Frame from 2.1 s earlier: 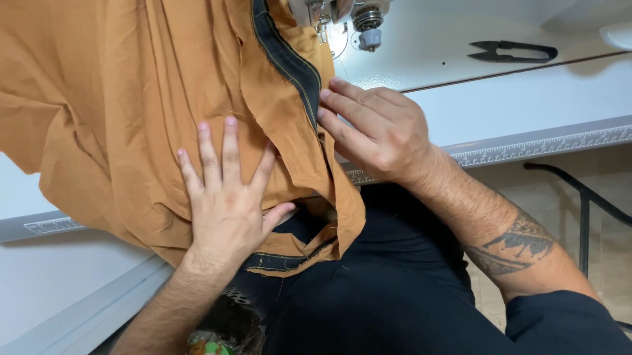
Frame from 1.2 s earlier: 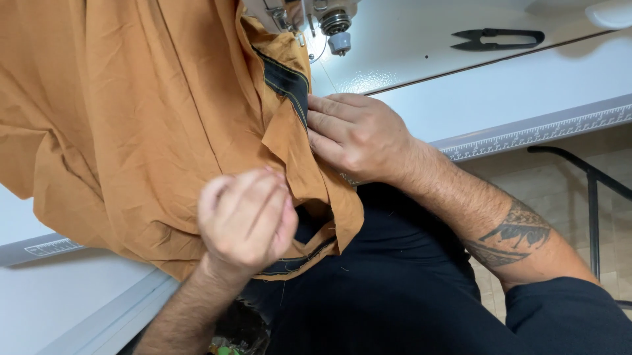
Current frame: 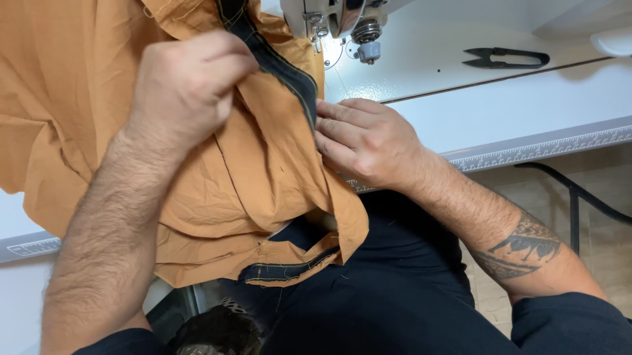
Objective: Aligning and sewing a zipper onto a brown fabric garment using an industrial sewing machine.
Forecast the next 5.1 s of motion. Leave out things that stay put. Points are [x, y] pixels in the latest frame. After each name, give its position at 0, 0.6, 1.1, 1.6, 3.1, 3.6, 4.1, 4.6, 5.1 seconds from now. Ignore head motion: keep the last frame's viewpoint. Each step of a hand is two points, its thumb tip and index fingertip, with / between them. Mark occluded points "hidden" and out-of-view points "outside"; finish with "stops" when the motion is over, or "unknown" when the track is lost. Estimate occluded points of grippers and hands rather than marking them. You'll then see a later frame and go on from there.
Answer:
brown fabric garment with black zipper: [188, 128] [186, 124] [178, 128] [169, 126] [177, 126] [174, 125] [175, 128] [176, 121] [175, 127]
left hand: [221, 64]/[252, 64] [253, 75]/[265, 70] [321, 102]/[294, 58] [286, 77]/outside [298, 106]/[305, 76] [306, 108]/[310, 81] [310, 112]/[313, 82] [319, 132]/[309, 88] [336, 167]/[309, 83]
right hand: [317, 140]/[316, 135] [312, 140]/[309, 133] [316, 135]/[325, 142] [310, 136]/[318, 140] [310, 161]/[318, 155] [304, 222]/[309, 177] [309, 230]/[312, 201] [297, 242]/[282, 230] [310, 231]/[325, 199]

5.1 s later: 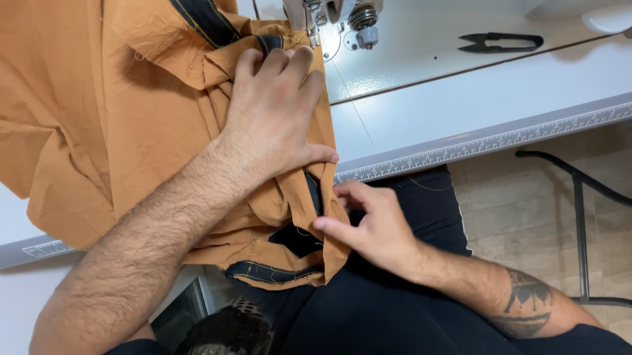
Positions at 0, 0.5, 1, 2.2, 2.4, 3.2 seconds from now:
left hand: [337, 159]/[308, 78] [335, 146]/[305, 83] [328, 154]/[309, 82] [312, 166]/[315, 73] [315, 171]/[324, 81] [299, 138]/[310, 76]
right hand: [315, 222]/[328, 191] [327, 194]/[343, 193] [375, 188]/[370, 190] [310, 265]/[298, 254] [312, 248]/[312, 240] [302, 212]/[286, 202]

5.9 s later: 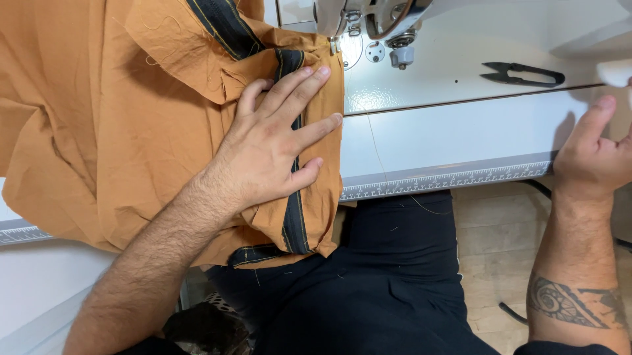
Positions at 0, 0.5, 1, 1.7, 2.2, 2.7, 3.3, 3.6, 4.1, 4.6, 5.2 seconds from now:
brown fabric garment with black zipper: [183, 126] [184, 126] [186, 124] [186, 120] [177, 114] [181, 105] [153, 96] [159, 104] [169, 118] [161, 123] [171, 147]
left hand: [318, 161]/[336, 124] [324, 156]/[338, 114] [326, 137]/[336, 96] [324, 139]/[325, 90] [324, 124]/[317, 67] [321, 92]/[314, 34] outside unknown

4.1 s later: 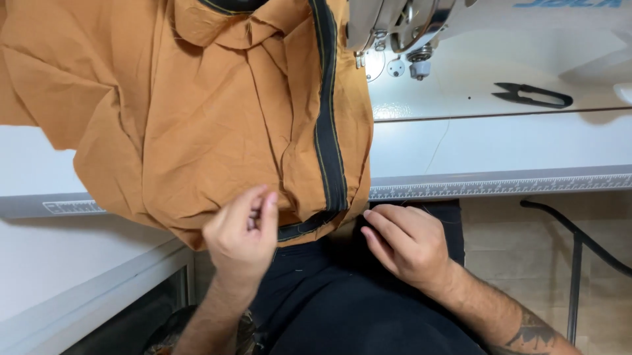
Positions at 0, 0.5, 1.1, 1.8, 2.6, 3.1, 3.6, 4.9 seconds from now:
brown fabric garment with black zipper: [212, 108] [202, 115] [214, 130] [224, 112] [214, 125] [204, 118] [209, 124] [205, 117]
left hand: [274, 197]/[269, 190] [330, 229]/[308, 219] [292, 271]/[287, 286] [266, 233]/[263, 237] [189, 158]/[144, 102] [107, 167]/[58, 152] [369, 174]/[367, 107] [339, 150]/[344, 112]
right hand: [365, 228]/[364, 215] [350, 211]/[369, 213] [374, 259]/[375, 269] [347, 231]/[349, 244] [361, 233]/[353, 227] [360, 225]/[353, 226] [345, 227]/[348, 234] [366, 154]/[368, 140]

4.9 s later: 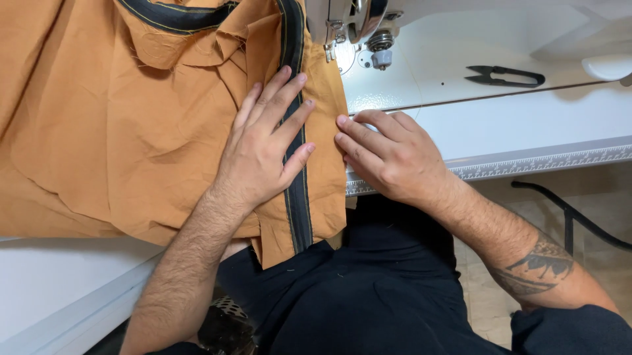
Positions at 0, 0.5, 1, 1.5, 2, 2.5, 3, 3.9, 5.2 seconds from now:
brown fabric garment with black zipper: [173, 123] [160, 116] [138, 105] [134, 93] [152, 116] [150, 159] [167, 184] [174, 193] [174, 182]
left hand: [313, 146]/[314, 107] [310, 146]/[309, 111] [307, 126]/[306, 85] [302, 98]/[298, 57] [287, 260]/[276, 257] [274, 267]/[265, 262] [258, 315]/[256, 270] [272, 300]/[259, 232] [304, 210]/[312, 199]
right hand: [340, 147]/[340, 134] [341, 148]/[337, 132] [341, 135]/[332, 111] [339, 118]/[331, 86] [353, 224]/[352, 201] [332, 249]/[323, 240] [316, 294]/[305, 291] [326, 345]/[311, 342] [311, 307]/[314, 312]

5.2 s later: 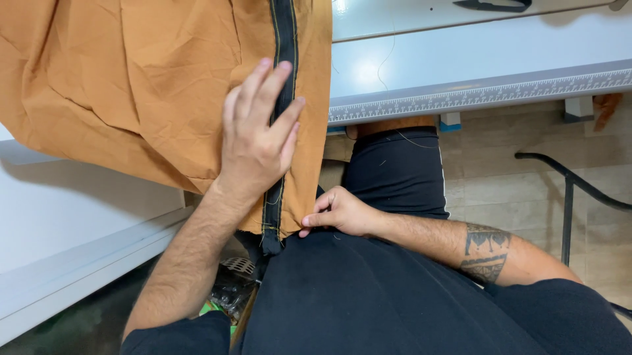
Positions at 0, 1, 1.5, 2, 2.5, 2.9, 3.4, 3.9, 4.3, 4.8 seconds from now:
brown fabric garment with black zipper: [178, 89] [169, 69] [166, 63] [172, 64] [155, 53] [145, 33] [144, 12] [136, 16] [134, 12] [138, 10]
left hand: [293, 116]/[300, 101] [295, 68]/[308, 33] [276, 36]/outside [283, 62]/[284, 27] [279, 51]/[283, 16] [276, 27]/outside [267, 11]/outside [314, 109]/[308, 44] [309, 90]/[305, 23] [304, 54]/outside
right hand: [302, 223]/[305, 229] [328, 75]/[326, 71] [336, 77]/[325, 73] [328, 88]/[319, 75] [326, 85]/[318, 62] [326, 62]/[316, 40] [329, 87]/[324, 71] [328, 119]/[319, 96] [323, 102]/[317, 78] [319, 66]/[313, 46]

